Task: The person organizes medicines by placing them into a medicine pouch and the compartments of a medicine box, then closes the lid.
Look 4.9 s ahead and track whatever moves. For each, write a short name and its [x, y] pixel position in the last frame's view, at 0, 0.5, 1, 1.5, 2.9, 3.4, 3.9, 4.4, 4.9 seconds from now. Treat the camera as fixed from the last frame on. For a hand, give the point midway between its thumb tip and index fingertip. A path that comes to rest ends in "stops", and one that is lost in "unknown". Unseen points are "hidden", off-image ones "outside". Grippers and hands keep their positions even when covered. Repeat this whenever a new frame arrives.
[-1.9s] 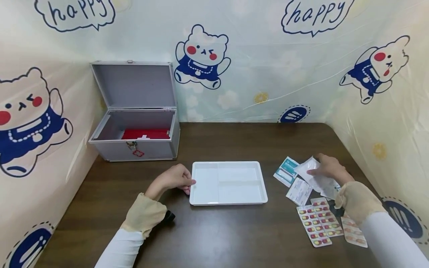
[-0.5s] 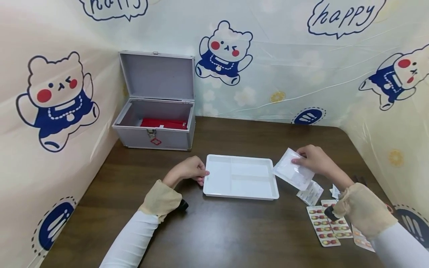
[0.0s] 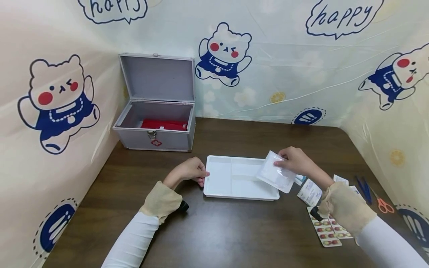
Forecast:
white gauze packet: [276, 172] [257, 172] [241, 173] [224, 176] [221, 177] stops
teal and white packet: [300, 179] [300, 179] [300, 179] [300, 179] [300, 179] [300, 179] [300, 179] [302, 169] [300, 168]
right hand: [269, 163] [249, 162] [232, 164] [215, 167] [217, 193] [233, 185] [291, 168] [298, 163] [295, 163]

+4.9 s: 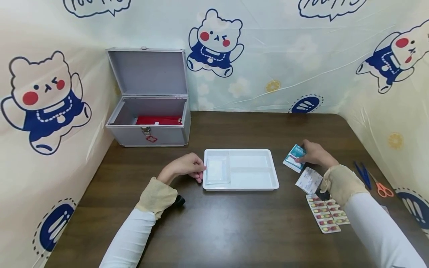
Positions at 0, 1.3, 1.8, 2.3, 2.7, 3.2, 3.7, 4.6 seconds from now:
teal and white packet: [295, 158] [291, 145] [275, 149] [248, 154] [234, 157] [221, 163] [217, 167] [216, 171]
right hand: [293, 153] [290, 142] [271, 147] [245, 153] [229, 158] [217, 162] [211, 161] [219, 166]

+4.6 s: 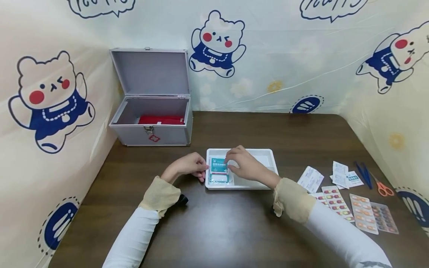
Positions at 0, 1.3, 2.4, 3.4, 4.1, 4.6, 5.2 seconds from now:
white sachet with fine print: [310, 179] [314, 180] [306, 178] [301, 165] [282, 165] [263, 168] [244, 167]
right hand: [221, 166] [306, 174] [300, 173] [301, 166] [281, 166] [263, 168] [243, 167]

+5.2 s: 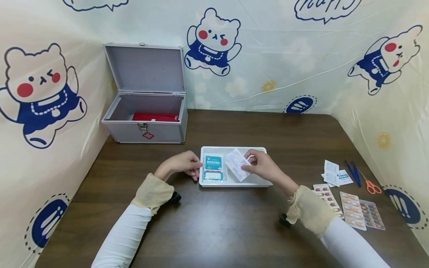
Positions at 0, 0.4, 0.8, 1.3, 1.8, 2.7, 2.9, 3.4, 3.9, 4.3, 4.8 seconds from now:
white sachet with fine print: [238, 165] [226, 163] [222, 162] [213, 164] stops
blue and white alcohol pad strip: [331, 173] [331, 173] [331, 173] [331, 173] [331, 173] [331, 173] [332, 172] [334, 170] [333, 168] [333, 166] [334, 162]
right hand: [238, 165] [226, 162] [221, 163] [212, 164] [212, 169] [274, 165] [298, 164] [327, 173] [327, 177] [328, 173] [337, 162]

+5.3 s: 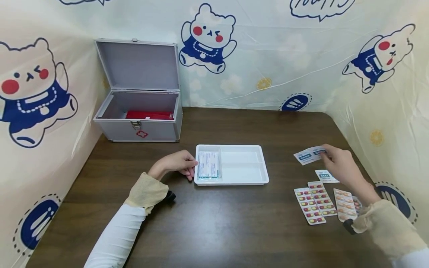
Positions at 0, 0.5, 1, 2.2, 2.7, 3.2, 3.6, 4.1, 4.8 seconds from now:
blue and white alcohol pad strip: [310, 155] [279, 155] [258, 154] [214, 161] [209, 164] stops
right hand: [315, 152] [282, 149] [255, 150] [208, 153] [203, 155] [218, 153] [260, 162] [304, 168] [326, 173]

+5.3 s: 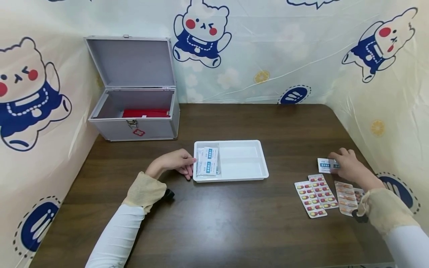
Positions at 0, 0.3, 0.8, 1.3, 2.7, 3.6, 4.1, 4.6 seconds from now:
blue and white alcohol pad strip: [330, 165] [331, 164] [329, 159] [308, 159] [251, 163] [222, 160] [210, 157] [203, 160]
right hand: [325, 165] [330, 163] [327, 159] [306, 158] [252, 160] [223, 158] [213, 157] [206, 158]

